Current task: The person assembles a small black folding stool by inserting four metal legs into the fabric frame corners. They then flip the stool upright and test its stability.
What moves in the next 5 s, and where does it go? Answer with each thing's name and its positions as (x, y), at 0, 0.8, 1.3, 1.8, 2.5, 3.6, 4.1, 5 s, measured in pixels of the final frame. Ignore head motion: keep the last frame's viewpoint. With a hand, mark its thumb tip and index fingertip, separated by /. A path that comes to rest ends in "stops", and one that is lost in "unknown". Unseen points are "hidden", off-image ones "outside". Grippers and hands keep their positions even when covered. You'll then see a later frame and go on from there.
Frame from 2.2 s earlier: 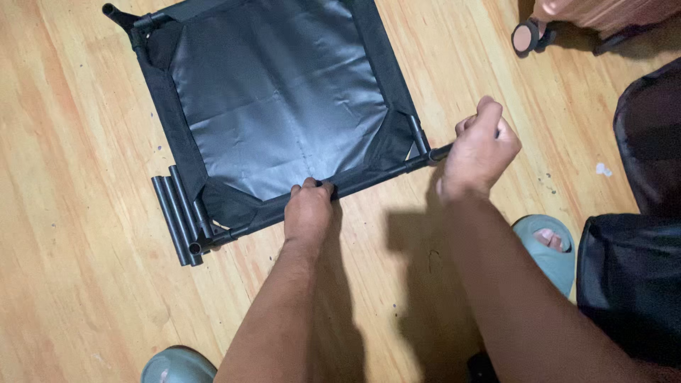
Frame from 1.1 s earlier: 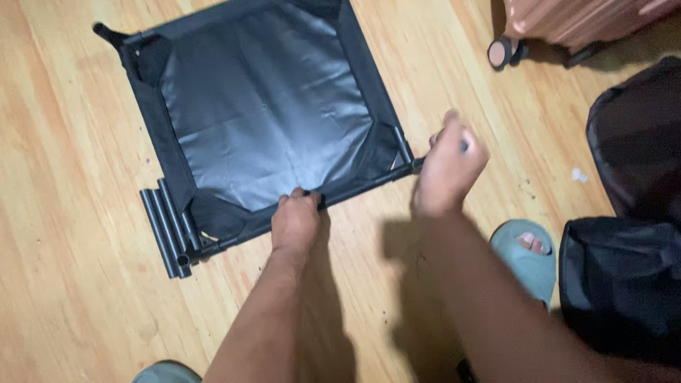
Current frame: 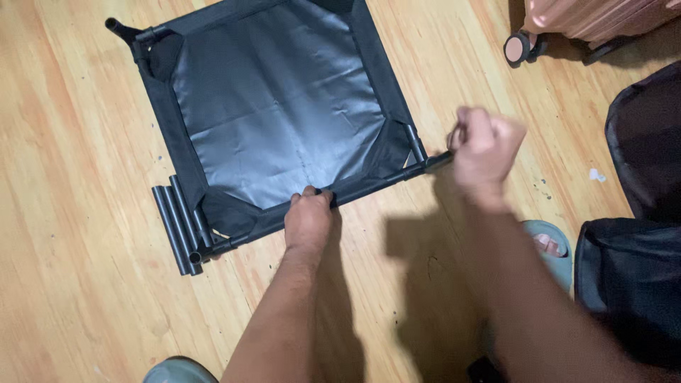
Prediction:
black square fabric stool frame: (279, 106) (274, 105) (274, 105) (274, 105) (274, 107) (276, 108) (262, 94) outside
black metal leg tube: (466, 147) (326, 181) (128, 221) (157, 237) (144, 222) stops
left hand: (324, 204)/(329, 195) (312, 161)/(339, 167) (135, 215)/(127, 216) (161, 237)/(155, 235) (205, 257)/(194, 245) (206, 257)/(195, 245) (173, 238)/(157, 228) outside
right hand: (472, 100)/(455, 123) (315, 194)/(322, 212) (300, 202)/(319, 229) (322, 208)/(340, 235) (424, 171)/(424, 160) (424, 170)/(423, 161) (427, 148)/(432, 136) outside

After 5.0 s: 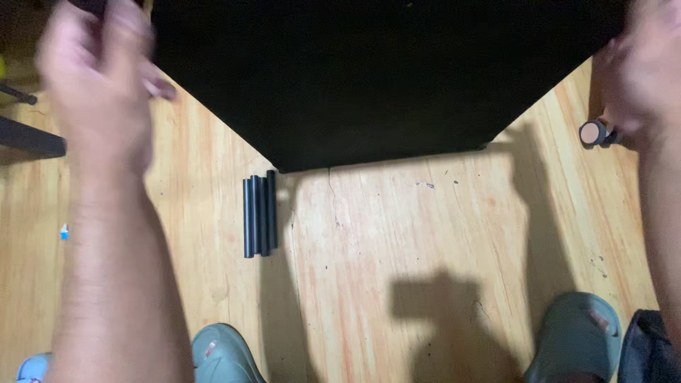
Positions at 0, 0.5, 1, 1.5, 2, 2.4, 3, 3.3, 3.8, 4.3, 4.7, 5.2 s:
black square fabric stool frame: (383, 59) (382, 67) (396, 116) (403, 152) (407, 122) (390, 33) (391, 165) (394, 204) (388, 213) (388, 210) stops
left hand: (138, 29)/(140, 36) (231, 108)/(231, 102) (244, 106)/(252, 122) (273, 154)/(273, 160) (232, 122)/(241, 97) (231, 90)/(234, 90) (280, 164)/(279, 171) (286, 200)/(278, 195) (298, 222)/(277, 206) (307, 204)/(287, 191) (318, 110)/(327, 98) (282, 133)/(298, 122)
right hand: (585, 56)/(600, 47) (559, 66)/(556, 76) (551, 79)/(544, 79) (525, 133)/(522, 115) (586, 73)/(566, 57) (575, 74)/(570, 82) (515, 151)/(522, 143) (501, 191)/(503, 182) (481, 219)/(496, 197) (471, 196)/(479, 177) (448, 106)/(428, 94) (501, 97)/(461, 82)

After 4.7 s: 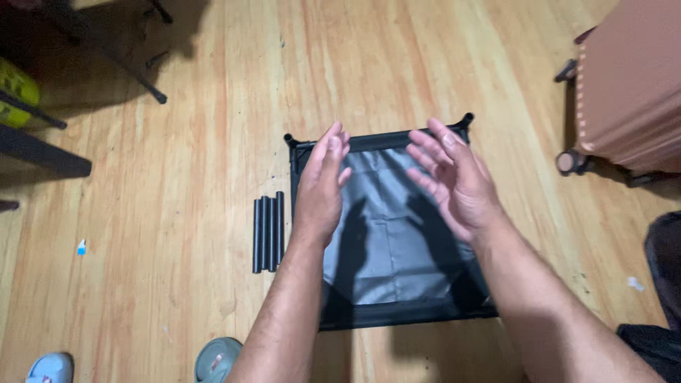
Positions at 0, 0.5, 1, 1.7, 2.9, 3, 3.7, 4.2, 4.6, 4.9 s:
black metal leg tube: (256, 236) (256, 236) (256, 236) (256, 236) (253, 230) (253, 232) (340, 237) (327, 179) (262, 95) (259, 105)
left hand: (329, 141)/(336, 127) (295, 162)/(308, 149) (293, 156)/(308, 144) (304, 161)/(312, 148) (254, 256)/(244, 250) (255, 258)/(245, 255) (340, 262)/(335, 248) (300, 169)/(302, 166) (263, 89)/(250, 89) (256, 98)/(246, 99)
right hand: (448, 139)/(429, 124) (496, 134)/(459, 116) (485, 138)/(463, 113) (456, 147)/(440, 126) (385, 248)/(376, 244) (381, 251)/(372, 248) (360, 227)/(356, 205) (379, 209)/(378, 197) (395, 272)/(390, 248) (397, 281)/(393, 254)

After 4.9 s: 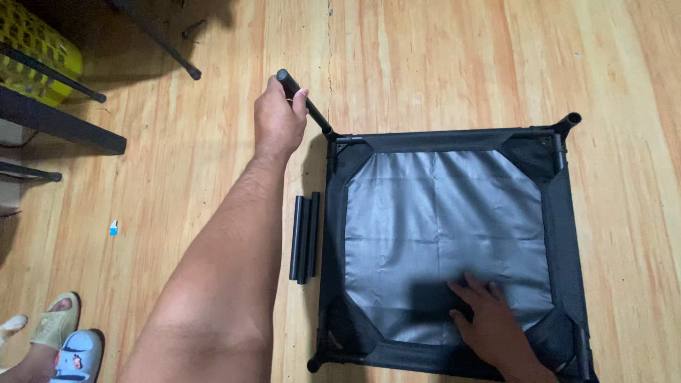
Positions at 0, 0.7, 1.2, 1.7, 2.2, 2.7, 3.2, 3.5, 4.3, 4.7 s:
black square fabric stool frame: (445, 245) (440, 246) (439, 254) (441, 265) stops
black metal leg tube: (306, 104) (310, 117) (316, 128) (319, 133) (322, 131) (315, 132) (313, 136) stops
left hand: (304, 91)/(292, 92) (311, 109)/(299, 105) (321, 119)/(307, 114) (314, 132)/(312, 124) (318, 133)/(317, 124) (319, 130)/(304, 124) (325, 129)/(305, 125) (312, 138)/(310, 131) (320, 145)/(312, 136) (326, 137)/(309, 130)
right hand: (452, 313)/(450, 280) (418, 371)/(412, 346) (414, 338)/(426, 351) (460, 292)/(435, 259) (472, 292)/(434, 260) (469, 295)/(434, 260) (468, 296)/(439, 264) (473, 297)/(437, 261) (468, 300)/(439, 263) (469, 300)/(435, 268)

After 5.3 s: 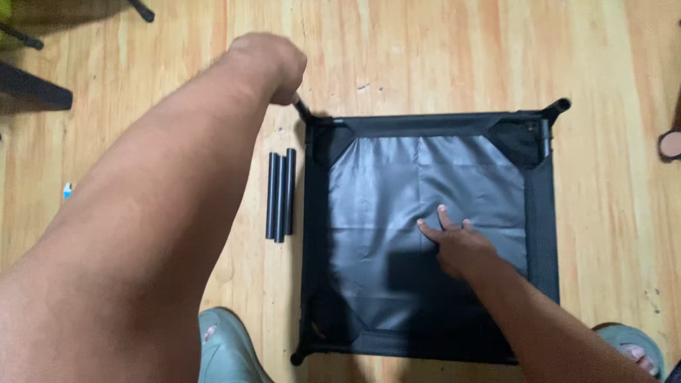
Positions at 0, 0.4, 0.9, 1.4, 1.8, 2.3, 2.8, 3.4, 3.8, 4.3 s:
black metal leg tube: (272, 196) (272, 196) (272, 196) (272, 196) (272, 196) (272, 196) (272, 196) (272, 196) (280, 201) (254, 200)
left hand: (283, 102)/(282, 90) (289, 99)/(277, 87) (290, 110)/(269, 91) (285, 101)/(281, 84) (287, 98)/(282, 84) (288, 95)/(283, 87) (297, 95)/(288, 75) (264, 188)/(260, 185) (286, 195)/(273, 189) (273, 190)/(266, 190)
right hand: (447, 259)/(419, 224) (454, 258)/(417, 223) (465, 264)/(421, 225) (453, 259)/(418, 227) (456, 259)/(420, 225) (417, 159)/(417, 140) (418, 166)/(414, 149) (451, 196)/(447, 182) (441, 212)/(438, 198) (388, 221)/(384, 206)

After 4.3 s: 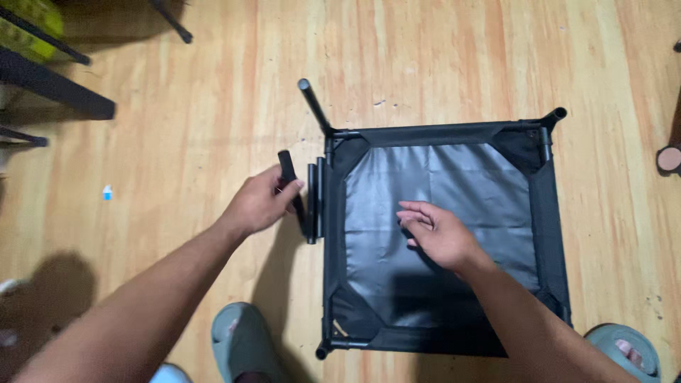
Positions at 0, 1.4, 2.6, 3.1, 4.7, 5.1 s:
black metal leg tube: (295, 193) (663, 57) (659, 57) (646, 72) hidden (643, 63)
left hand: (300, 189)/(292, 190) (503, 160)/(493, 150) (494, 172)/(489, 168) (497, 192)/(481, 172) (531, 127)/(513, 111) (496, 148)/(459, 119)
right hand: (406, 222)/(401, 208) (665, 47)/outside (656, 48)/(672, 31) (633, 56)/(642, 41) unknown

